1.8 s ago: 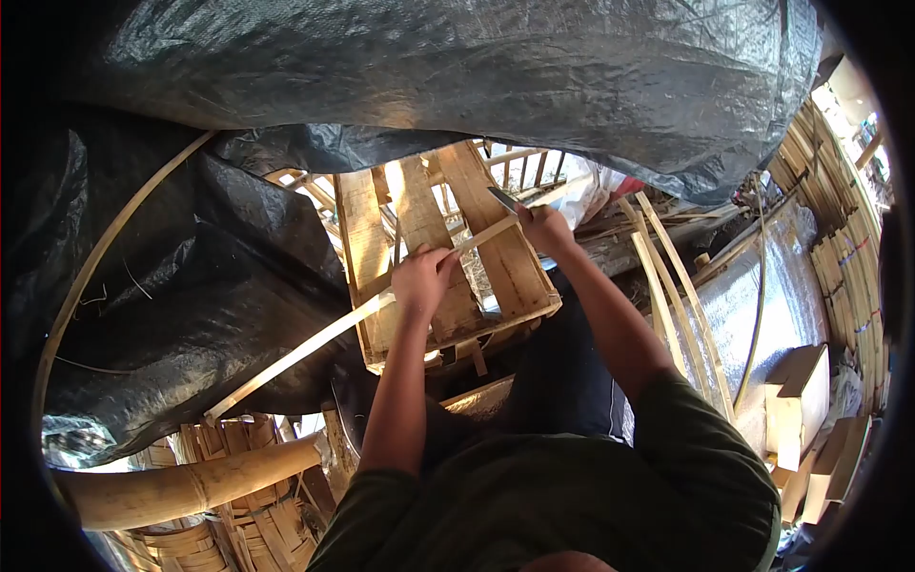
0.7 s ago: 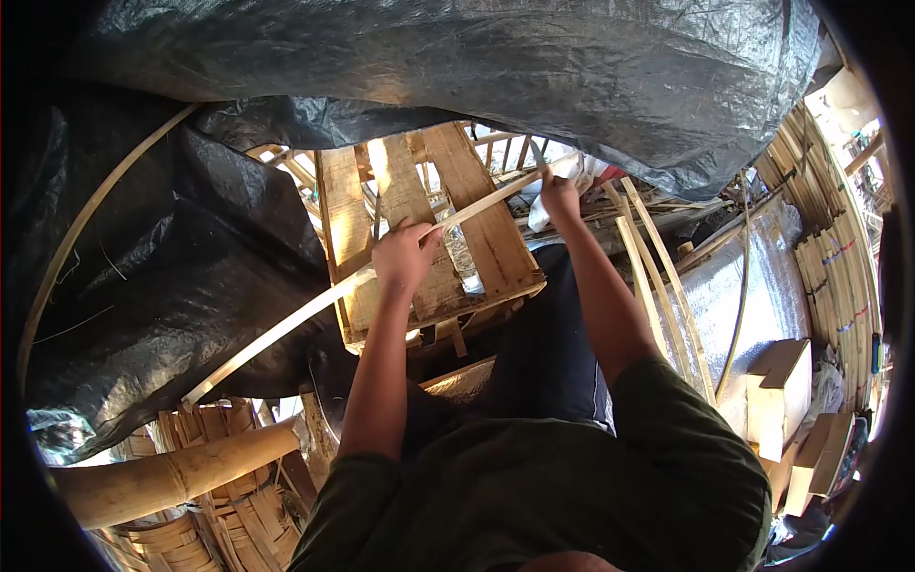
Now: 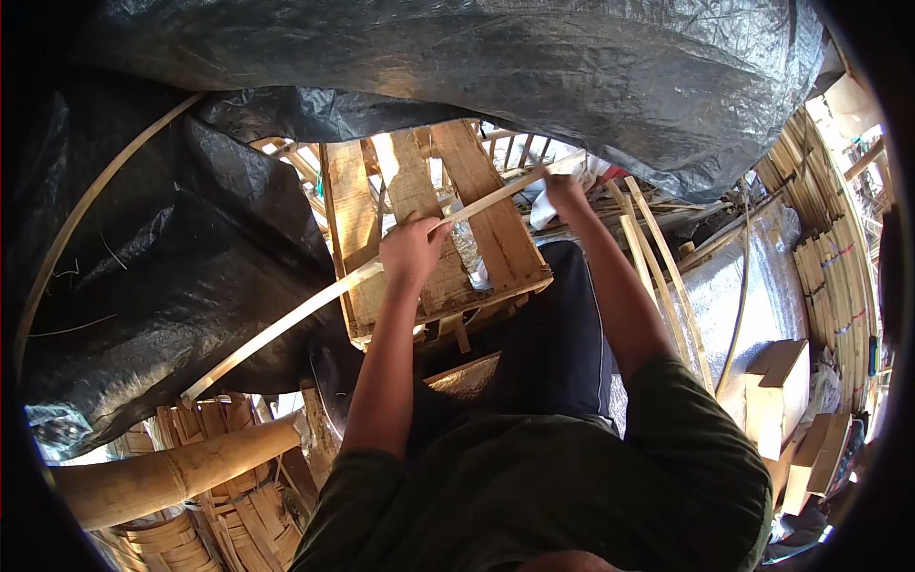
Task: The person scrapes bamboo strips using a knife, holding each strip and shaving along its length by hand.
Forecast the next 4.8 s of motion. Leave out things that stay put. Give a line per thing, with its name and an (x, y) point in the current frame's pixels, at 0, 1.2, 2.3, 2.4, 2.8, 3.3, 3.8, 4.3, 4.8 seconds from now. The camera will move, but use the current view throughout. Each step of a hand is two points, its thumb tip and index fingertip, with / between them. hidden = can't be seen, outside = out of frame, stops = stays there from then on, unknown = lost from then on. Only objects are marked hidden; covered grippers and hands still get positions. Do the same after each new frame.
long thin bamboo strip: (405, 249) (397, 257) (398, 256) (401, 256) (404, 255) (412, 252) (411, 250) (400, 259) (391, 263)
knife with pink handle: (549, 172) (524, 181) (554, 175) (548, 171) (543, 171) (553, 175) (554, 172) (522, 190) (564, 174)
right hand: (541, 170)/(547, 185) (523, 176)/(539, 190) (540, 183)/(559, 176) (551, 163)/(563, 180) (547, 166)/(558, 187) (548, 164)/(555, 190) (553, 164)/(558, 188) (521, 190)/(537, 201) (558, 181)/(563, 182)

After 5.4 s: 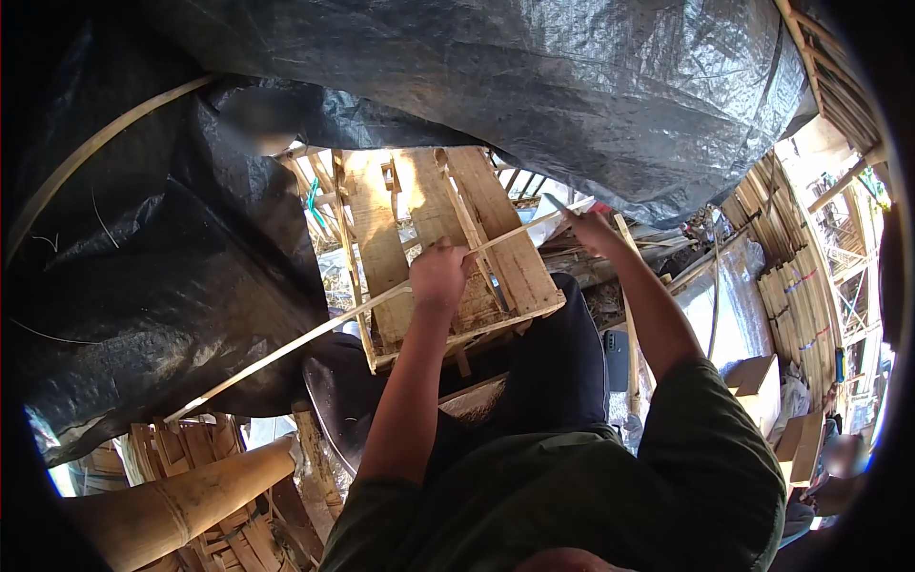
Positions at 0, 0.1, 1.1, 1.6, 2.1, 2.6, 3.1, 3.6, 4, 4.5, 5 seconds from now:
long thin bamboo strip: (412, 283) (411, 282) (440, 280) (442, 281) (439, 283) (424, 292) (419, 294) (429, 286) (439, 278) (440, 279) (432, 285)
knife with pink handle: (568, 213) (569, 211) (560, 222) (571, 211) (562, 216) (575, 208) (564, 212) (555, 217) (550, 225) (572, 219) (535, 232)
right hand: (570, 215)/(579, 212) (560, 231)/(564, 210) (559, 221)/(555, 233) (573, 207)/(570, 222) (565, 215)/(563, 232) (576, 206)/(576, 218) (563, 212)/(565, 225) (552, 227)/(554, 228) (556, 225)/(555, 238) (566, 227)/(563, 237) (546, 233)/(550, 240)

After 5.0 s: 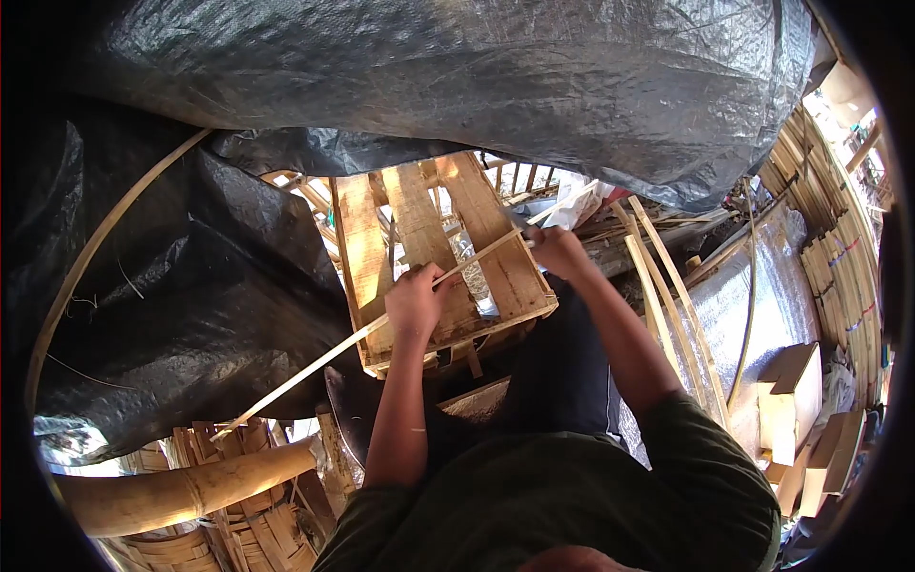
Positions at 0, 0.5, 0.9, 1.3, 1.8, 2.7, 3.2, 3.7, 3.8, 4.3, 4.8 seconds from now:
long thin bamboo strip: (412, 299) (404, 303) (404, 304) (403, 304) (403, 306) (404, 306) (411, 300) (422, 293) stops
knife with pink handle: (529, 230) (534, 230) (534, 228) (546, 219) (529, 227) (491, 246) (551, 217) (570, 205) (568, 206) (551, 216) (570, 205)
right hand: (539, 231)/(547, 238) (531, 235)/(540, 239) (538, 238)/(546, 242) (537, 232)/(546, 242) (514, 242)/(527, 244) (486, 258)/(500, 257) (550, 218)/(550, 231) (572, 203)/(572, 223) (572, 203)/(575, 219) (553, 217)/(558, 228) (563, 211)/(570, 225)

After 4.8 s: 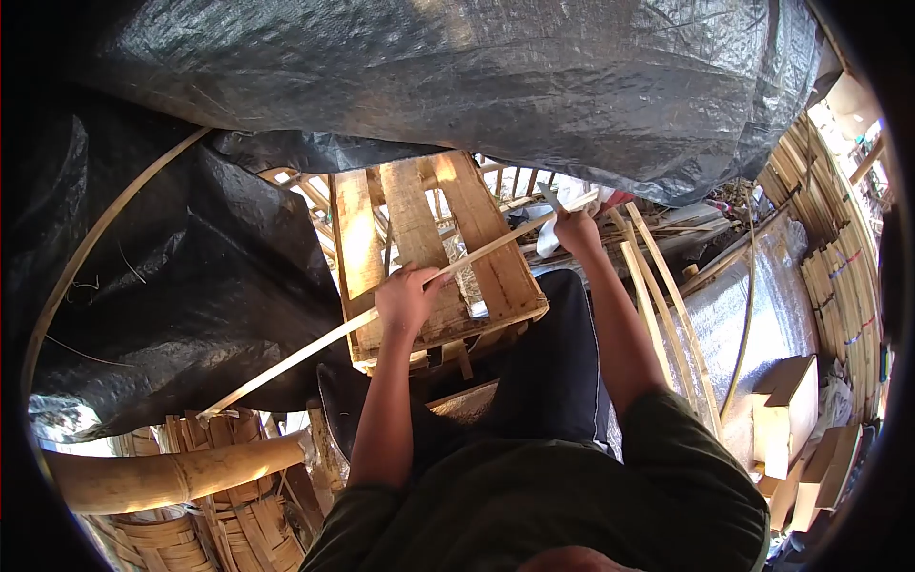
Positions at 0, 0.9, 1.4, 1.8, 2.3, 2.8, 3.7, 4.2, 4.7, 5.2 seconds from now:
knife with pink handle: (558, 207) (560, 219) (568, 213) (563, 211) (557, 220) (540, 224) (552, 217) (548, 211) (551, 216) (557, 208)
right hand: (550, 213)/(558, 227) (560, 216)/(568, 231) (561, 211)/(571, 221) (566, 209)/(575, 221) (550, 235)/(559, 226) (539, 220)/(549, 232) (541, 215)/(551, 228) stops

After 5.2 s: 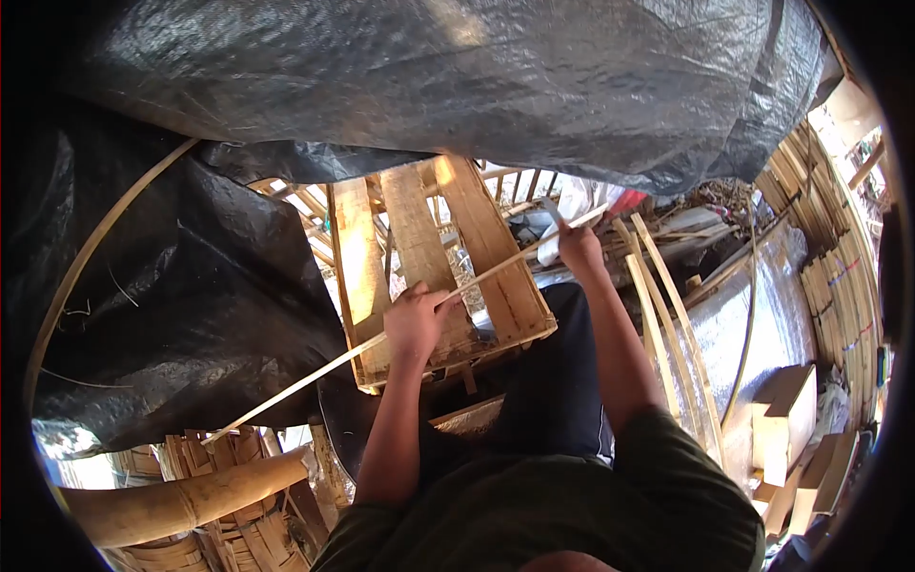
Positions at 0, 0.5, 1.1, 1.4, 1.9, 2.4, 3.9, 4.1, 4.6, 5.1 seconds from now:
knife with pink handle: (560, 223) (560, 231) (564, 221) (559, 227) (571, 216) (574, 222) (563, 229) (529, 252) (563, 236) (560, 272)
right hand: (549, 226)/(556, 243) (559, 222)/(564, 246) (552, 228)/(561, 247) (561, 223)/(567, 241) (567, 212)/(573, 234) (566, 219)/(576, 238) (553, 226)/(562, 248) (529, 248)/(544, 277) (549, 236)/(561, 263) (564, 272)/(571, 294)

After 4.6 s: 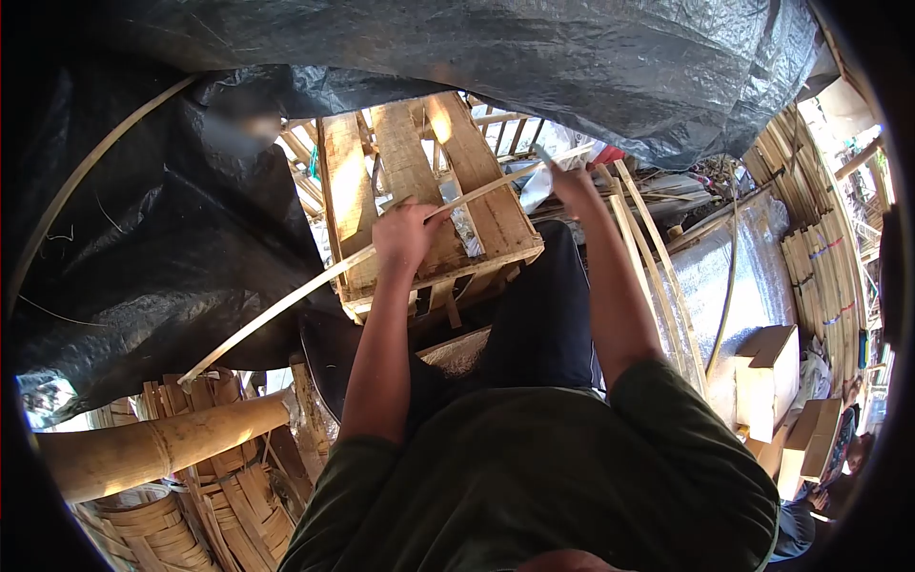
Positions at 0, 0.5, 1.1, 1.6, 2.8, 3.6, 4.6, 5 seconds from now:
long thin bamboo strip: (396, 235) (398, 234) (403, 220) (421, 201) (411, 222) (407, 233) (412, 233) (416, 224)
knife with pink handle: (552, 164) (550, 192) (526, 214) (520, 208) (526, 149) (570, 143) (544, 174) (564, 166)
left hand: (449, 213)/(435, 211) (444, 212)/(432, 214) (434, 200)/(424, 201) (433, 198)/(423, 196) (437, 211)/(427, 209) (427, 230)/(419, 219) (428, 231)/(429, 219) (441, 216)/(440, 204)
right hand: (539, 162)/(549, 191) (554, 191)/(561, 214) (545, 217)/(546, 218) (531, 192)/(542, 204) (532, 168)/(536, 165) (577, 157)/(579, 157) (548, 172)/(554, 193) (570, 172)/(570, 188)

